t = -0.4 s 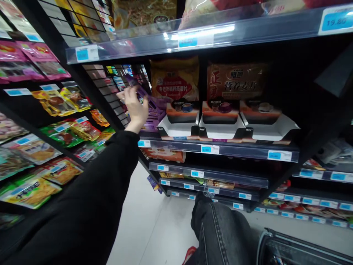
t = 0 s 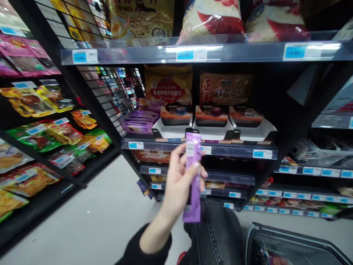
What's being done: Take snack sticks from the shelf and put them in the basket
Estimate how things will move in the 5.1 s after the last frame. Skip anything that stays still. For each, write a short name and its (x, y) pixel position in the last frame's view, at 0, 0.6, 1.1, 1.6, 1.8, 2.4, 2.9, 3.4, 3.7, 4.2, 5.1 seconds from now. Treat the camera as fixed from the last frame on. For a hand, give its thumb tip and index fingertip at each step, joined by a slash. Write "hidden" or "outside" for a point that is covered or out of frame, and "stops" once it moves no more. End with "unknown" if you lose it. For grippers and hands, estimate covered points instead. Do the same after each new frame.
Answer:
purple snack stick packet: (192, 177) (268, 256) (277, 264) (276, 252) (275, 251) (269, 236) (271, 254) outside (266, 264) (254, 240) (243, 231)
left hand: (198, 161)/(188, 145) (295, 264)/(277, 214) outside/(293, 228) (281, 247)/(283, 219) (275, 243)/(276, 215) (266, 239)/(269, 224) (266, 247)/(269, 237) outside/(272, 248) (268, 260)/outside (257, 228)/(254, 223) (245, 215)/(243, 210)

